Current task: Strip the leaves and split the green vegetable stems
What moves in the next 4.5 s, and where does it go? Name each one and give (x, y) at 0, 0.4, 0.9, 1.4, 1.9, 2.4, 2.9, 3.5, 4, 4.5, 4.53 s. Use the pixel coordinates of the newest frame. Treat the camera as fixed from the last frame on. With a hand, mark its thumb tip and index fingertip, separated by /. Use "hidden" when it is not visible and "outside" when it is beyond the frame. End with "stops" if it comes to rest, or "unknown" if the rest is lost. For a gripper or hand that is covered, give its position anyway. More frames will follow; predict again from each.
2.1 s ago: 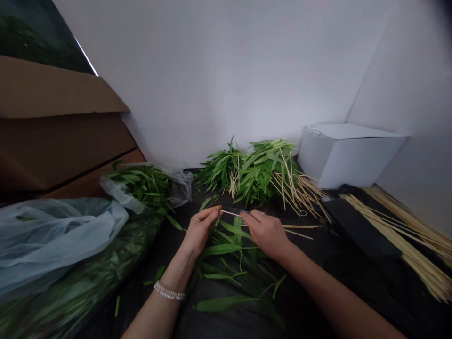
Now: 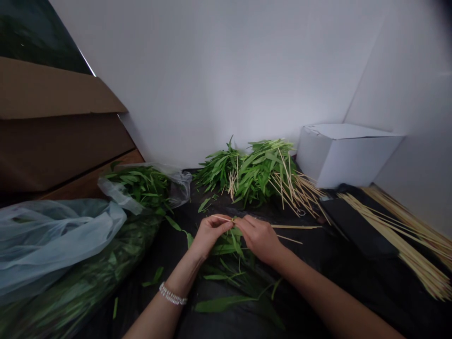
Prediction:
thin bamboo skewer: (235, 221) (250, 197) (248, 199) (233, 217) (235, 215) (234, 217) (236, 218) (242, 207) (251, 199) stops
thin leafy green sprig: (235, 237) (253, 206) (246, 216) (236, 234) (237, 234) (237, 235) (237, 236) (237, 228) (249, 217) stops
long-stemmed green sprig: (223, 250) (235, 247) (230, 243) (212, 210) (214, 208) (217, 209) (224, 211) (234, 212) (240, 206) stops
narrow-leaved green sprig: (220, 277) (220, 277) (220, 277) (220, 277) (220, 277) (220, 277) (220, 277) (220, 277) (222, 278) (224, 249) (220, 245)
left hand: (233, 222)/(231, 219) (242, 240)/(239, 239) (233, 238)/(231, 238) (215, 211)/(214, 206) (217, 210)/(217, 206) (214, 214)/(217, 206) (219, 215)/(222, 209) (213, 212)/(216, 206) (238, 281)/(236, 273) (233, 235)/(229, 236) (229, 229)/(226, 229)
right hand: (241, 224)/(235, 222) (262, 206)/(251, 197) (259, 208)/(248, 199) (245, 223)/(235, 215) (246, 223)/(236, 215) (246, 225)/(235, 217) (245, 225)/(235, 217) (250, 214)/(243, 208) (258, 205)/(251, 200) stops

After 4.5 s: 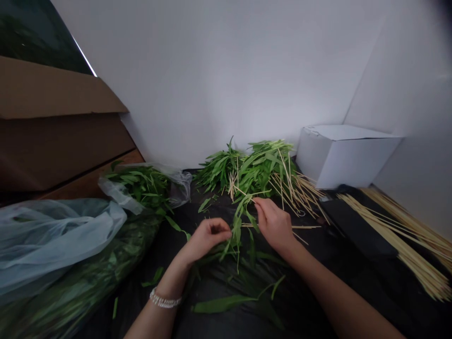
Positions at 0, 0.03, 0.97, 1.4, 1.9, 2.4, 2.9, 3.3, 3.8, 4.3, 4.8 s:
thin bamboo skewer: (251, 199) (251, 199) (244, 206) (238, 212) (235, 215) (236, 218) (236, 219) (236, 219) (236, 219) (255, 195) (252, 197)
long-stemmed green sprig: (241, 206) (240, 206) (238, 211) (233, 215) (230, 218) (231, 219) (231, 220) (231, 220) (233, 219) hidden hidden
narrow-leaved green sprig: (225, 249) (221, 245) (223, 245) (218, 228) (217, 224) (219, 223) (218, 224) (217, 226) (224, 229) (245, 199) (242, 202)
left hand: (234, 235)/(230, 236) (230, 229)/(227, 229) (231, 235)/(228, 236) (213, 211)/(213, 208) (214, 211)/(212, 207) (215, 211)/(214, 207) (216, 213)/(214, 209) (216, 212)/(213, 205) (224, 216)/(219, 204) (234, 235)/(240, 233) (229, 222)/(229, 220)
right hand: (259, 206)/(251, 201) (259, 207)/(251, 201) (253, 213)/(246, 207) (248, 218)/(241, 214) (246, 222)/(238, 218) (246, 225)/(238, 222) (245, 225)/(237, 222) (245, 225)/(237, 221) (243, 226)/(235, 223) (265, 203)/(255, 195) (262, 205)/(253, 198)

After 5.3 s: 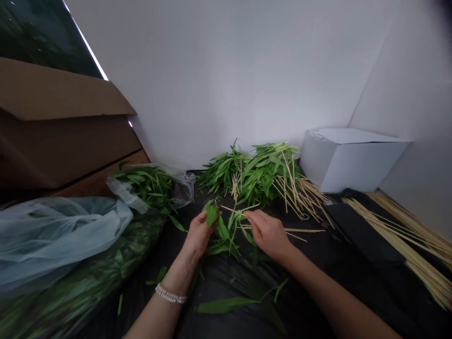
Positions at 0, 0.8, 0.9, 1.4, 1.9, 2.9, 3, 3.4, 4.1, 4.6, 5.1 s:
thin bamboo skewer: (241, 214) (239, 217) (239, 217) (248, 208) (248, 209) (244, 212) (243, 214) (239, 217) (239, 219) stops
broad-leaved green sprig: (215, 217) (215, 216) (214, 214) (225, 221) (226, 222) hidden hidden hidden hidden hidden hidden
pale-stemmed green sprig: hidden hidden hidden hidden (214, 235) (218, 217) (218, 217) (219, 219) (221, 221) (221, 217) (228, 221)
left hand: (220, 215)/(218, 210) (215, 212)/(212, 208) (215, 212)/(212, 207) (224, 225)/(220, 232) (214, 221)/(214, 212) (217, 212)/(212, 206) (214, 210)/(211, 207) (220, 213)/(219, 208) (222, 214)/(220, 210) (219, 216)/(220, 209) (224, 219)/(227, 212)
right hand: (252, 220)/(243, 216) (251, 224)/(241, 219) (251, 224)/(241, 219) (259, 214)/(250, 207) (258, 215)/(249, 208) (255, 219)/(245, 212) (253, 220)/(243, 214) (250, 224)/(239, 218) (250, 226)/(239, 220) (248, 228)/(238, 222) (247, 229)/(238, 224)

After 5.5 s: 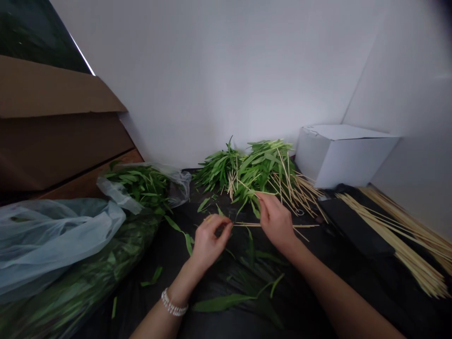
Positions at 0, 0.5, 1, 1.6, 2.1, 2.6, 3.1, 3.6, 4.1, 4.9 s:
thin bamboo skewer: (254, 194) (251, 199) (249, 198) (251, 198) (237, 215) (236, 215) (235, 216) (235, 218) (235, 218) (242, 207)
long broad green leaf with stem: (221, 303) (221, 303) (219, 278) (216, 253) (212, 252) (213, 252) (214, 252) (215, 252) (217, 252) hidden
left hand: (230, 225)/(232, 225) (255, 259)/(257, 259) (281, 301)/(264, 284) (223, 215)/(223, 212) (215, 211)/(214, 206) (215, 211)/(215, 205) (215, 211)/(214, 208) (218, 214)/(218, 210) (223, 217)/(224, 218) (185, 221)/(181, 228)
right hand: (263, 205)/(253, 195) (261, 206)/(250, 197) (260, 207)/(249, 198) (261, 206)/(250, 198) (247, 222)/(235, 216) (246, 221)/(234, 216) (246, 223)/(233, 217) (246, 224)/(232, 218) (245, 225)/(231, 219) (252, 213)/(242, 206)

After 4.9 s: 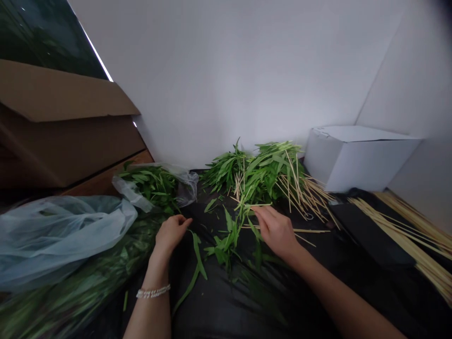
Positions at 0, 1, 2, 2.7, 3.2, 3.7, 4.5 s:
thin bamboo skewer: (249, 208) (244, 215) (242, 220) stops
slender forked green sprig: (196, 244) (214, 222) (219, 218) (220, 220) (217, 225) (219, 224) (221, 222)
left hand: (192, 220)/(189, 227) (216, 216)/(212, 218) (220, 215)/(220, 213) (225, 218)/(224, 214) (223, 215)/(222, 215) (226, 217)/(222, 215) (222, 214)/(222, 216)
right hand: (259, 215)/(249, 208) (254, 222)/(243, 215) (252, 225)/(240, 220) stops

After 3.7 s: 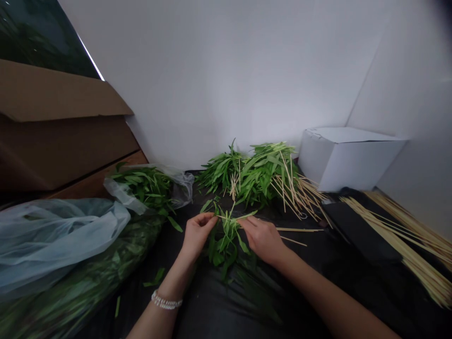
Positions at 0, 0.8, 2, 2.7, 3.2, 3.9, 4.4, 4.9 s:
thin bamboo skewer: (237, 221) (237, 221) (260, 197) (251, 204) stops
slender forked green sprig: (214, 225) (216, 223) (244, 210) (235, 212) (231, 214) (231, 215) (233, 213) (234, 211)
long narrow green leaf: (180, 294) (180, 294) (180, 294) (180, 294) (180, 294) (180, 294) outside (200, 270)
left hand: (221, 218)/(217, 216) (218, 216)/(217, 218) (222, 224)/(221, 229) (181, 209)/(186, 210) (168, 223)/(171, 224) (159, 282)/(153, 287) (156, 317)/(152, 318) (205, 243)/(206, 239)
right hand: (247, 228)/(236, 223) (247, 228)/(235, 223) (267, 205)/(259, 199) (259, 211)/(251, 206) stops

